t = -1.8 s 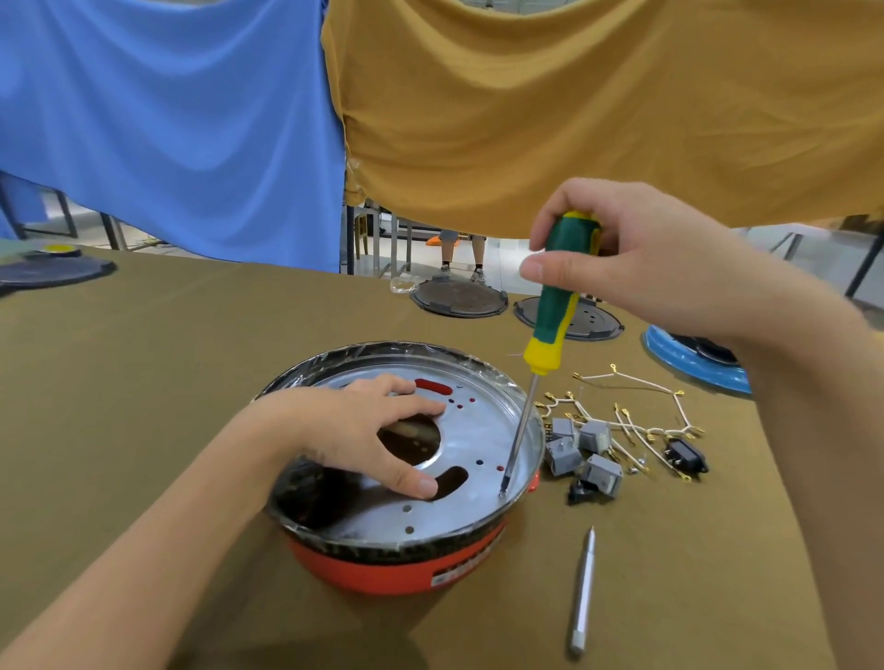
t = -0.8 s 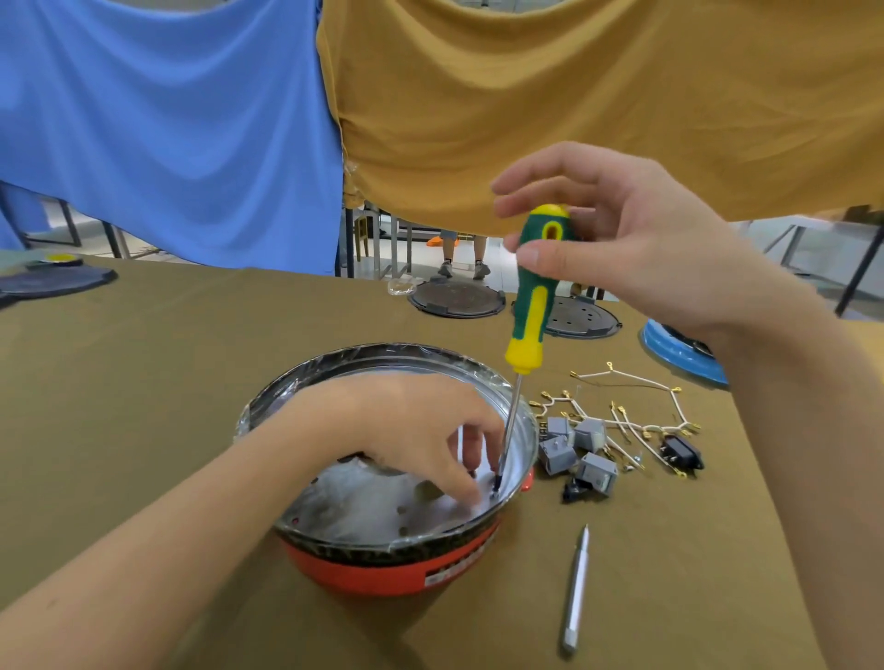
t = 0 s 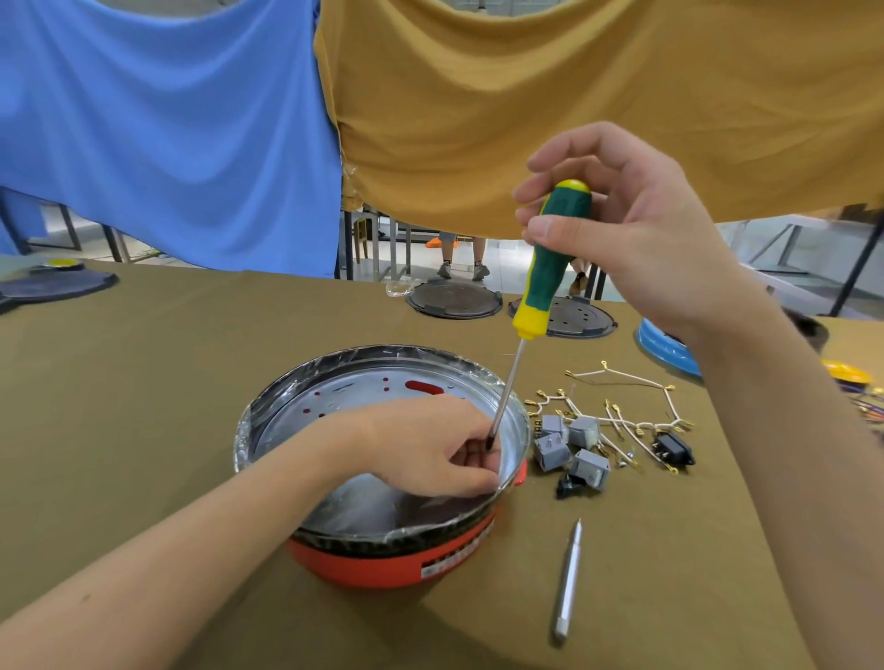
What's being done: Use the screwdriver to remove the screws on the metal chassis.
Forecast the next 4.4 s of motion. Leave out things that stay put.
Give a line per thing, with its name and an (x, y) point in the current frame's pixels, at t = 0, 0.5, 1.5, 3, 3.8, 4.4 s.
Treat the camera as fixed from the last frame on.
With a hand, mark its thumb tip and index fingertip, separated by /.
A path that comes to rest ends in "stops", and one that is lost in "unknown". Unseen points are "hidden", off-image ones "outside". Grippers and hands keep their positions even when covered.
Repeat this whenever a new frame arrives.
green and yellow screwdriver: (536, 307) (586, 308) (643, 471) (611, 376) (572, 326) (560, 331)
round metal chassis: (383, 445) (383, 445) (383, 439) (404, 432) (391, 435) (390, 436)
red plastic ring housing: (389, 510) (389, 510) (396, 502) (415, 498) (397, 499) (397, 499)
left hand: (494, 472)/(486, 475) (494, 430)/(483, 441) (500, 388)/(448, 420) (486, 473)/(424, 455) (459, 488)/(471, 398) (458, 490)/(471, 403)
right hand: (533, 229)/(536, 172) (627, 230)/(641, 203) (584, 379)/(582, 389) (684, 313)/(685, 328) (596, 228)/(604, 234) (571, 237)/(576, 239)

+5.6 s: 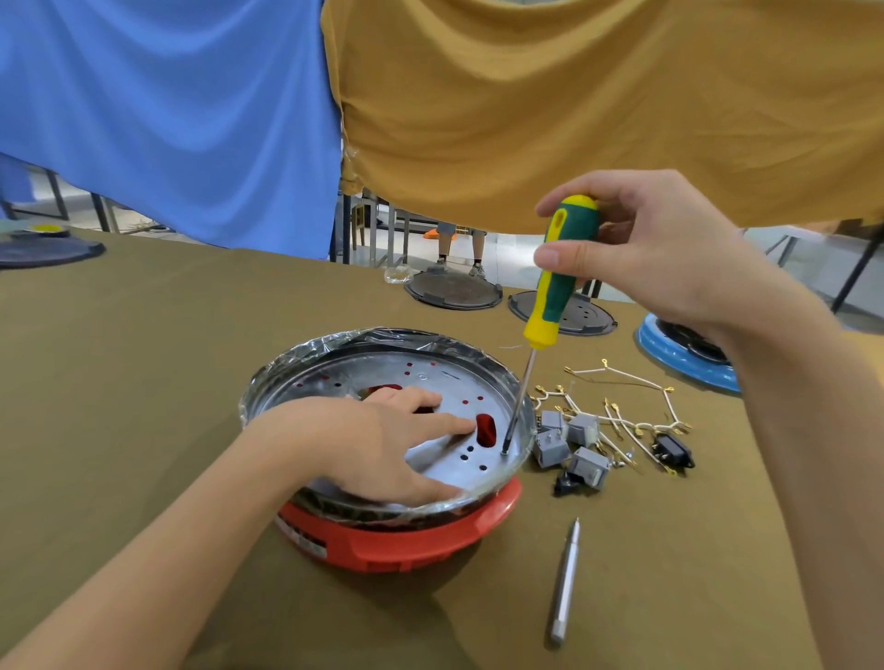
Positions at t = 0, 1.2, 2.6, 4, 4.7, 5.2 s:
right hand: (530, 256)/(534, 218) (579, 253)/(556, 224) (538, 224)/(531, 200) (529, 218)/(528, 193) (513, 206)/(514, 209) (504, 210)/(516, 211)

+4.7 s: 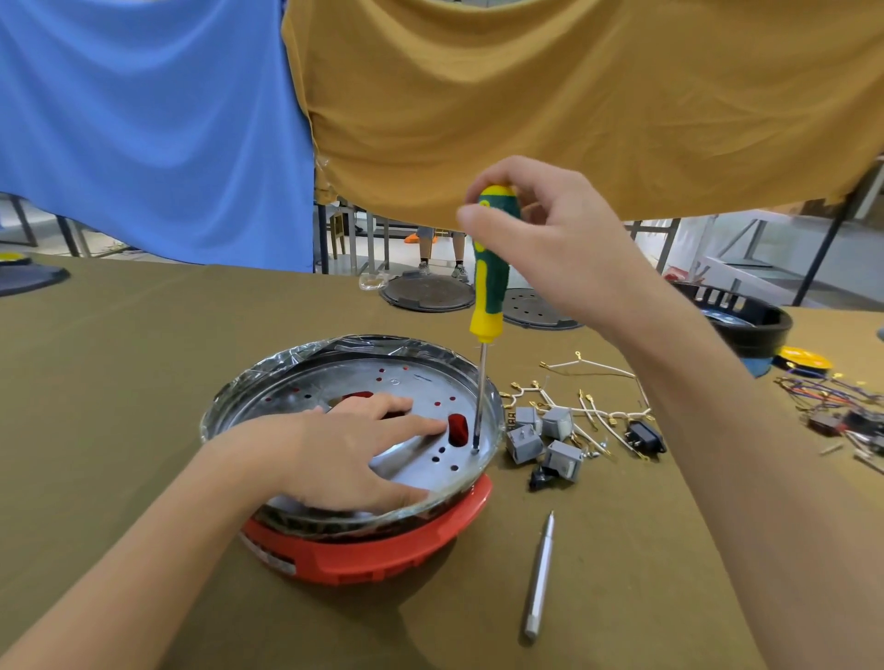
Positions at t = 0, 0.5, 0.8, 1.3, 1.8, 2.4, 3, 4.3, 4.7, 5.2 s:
green and yellow screwdriver: (488, 314) (493, 313) (497, 311) (497, 312) (497, 313) (501, 312) (494, 310) (617, 336) (595, 497) (657, 490)
left hand: (423, 493)/(452, 419) (426, 495)/(451, 418) (424, 494)/(451, 420) (424, 494)/(451, 418) (425, 494)/(450, 420) (428, 493)/(455, 418) (476, 443)/(474, 435) (464, 373)/(460, 403) (502, 381)/(515, 398) (517, 454)/(474, 428)
right hand: (459, 206)/(462, 210) (450, 211)/(464, 212) (488, 205)/(477, 205) (464, 202)/(470, 212) (465, 206)/(466, 203) (506, 211)/(480, 183) (471, 216)/(471, 187) (661, 264)/(650, 247) (498, 380)/(509, 375) (595, 393)/(599, 414)

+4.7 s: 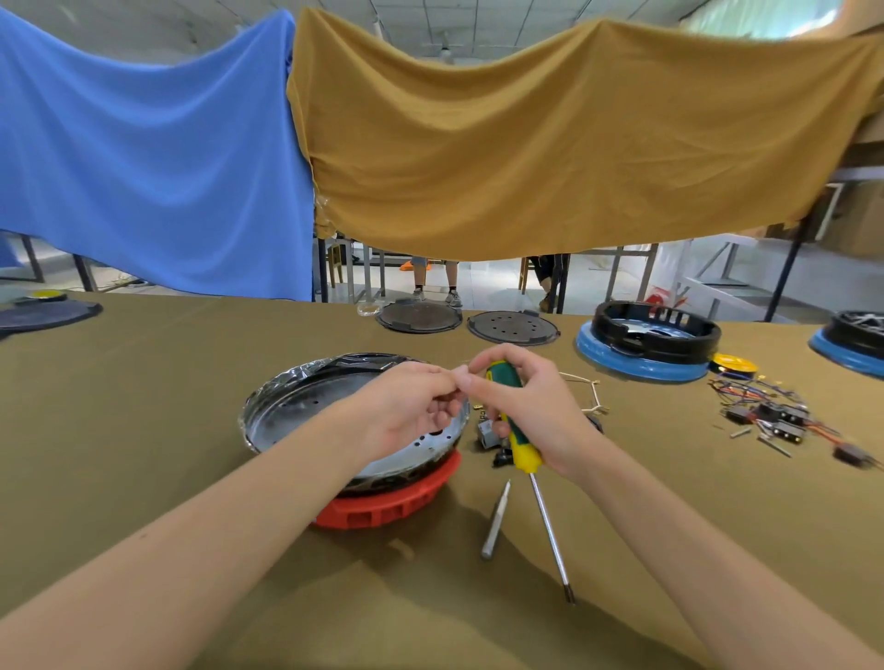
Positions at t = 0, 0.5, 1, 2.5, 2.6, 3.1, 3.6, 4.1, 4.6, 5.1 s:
green and yellow screwdriver: (524, 450) (587, 460) (596, 463) (581, 472) stops
round metal chassis: (355, 419) (355, 419) (354, 418) (282, 315) (277, 327) (300, 369) (298, 387) (293, 385) (293, 389) (303, 391)
red plastic ring housing: (362, 467) (362, 467) (362, 467) (409, 394) (428, 366) (490, 354) (473, 376) (465, 383) (476, 390) (475, 390)
left hand: (466, 379)/(475, 390) (476, 430)/(447, 415) (460, 453)/(442, 438) (253, 359)/(268, 351) (243, 359)/(257, 346) (285, 417)/(290, 413) (291, 430)/(299, 422) (292, 424)/(297, 418) (298, 435)/(300, 433) (315, 437)/(326, 433)
right hand: (458, 374)/(468, 372) (541, 388)/(545, 405) (595, 410)/(582, 410) (455, 428)/(465, 431) (470, 407)/(484, 414) (500, 394)/(504, 394) (494, 406)/(489, 391) (499, 408)/(465, 375) (495, 419)/(464, 391) (463, 426)/(456, 401)

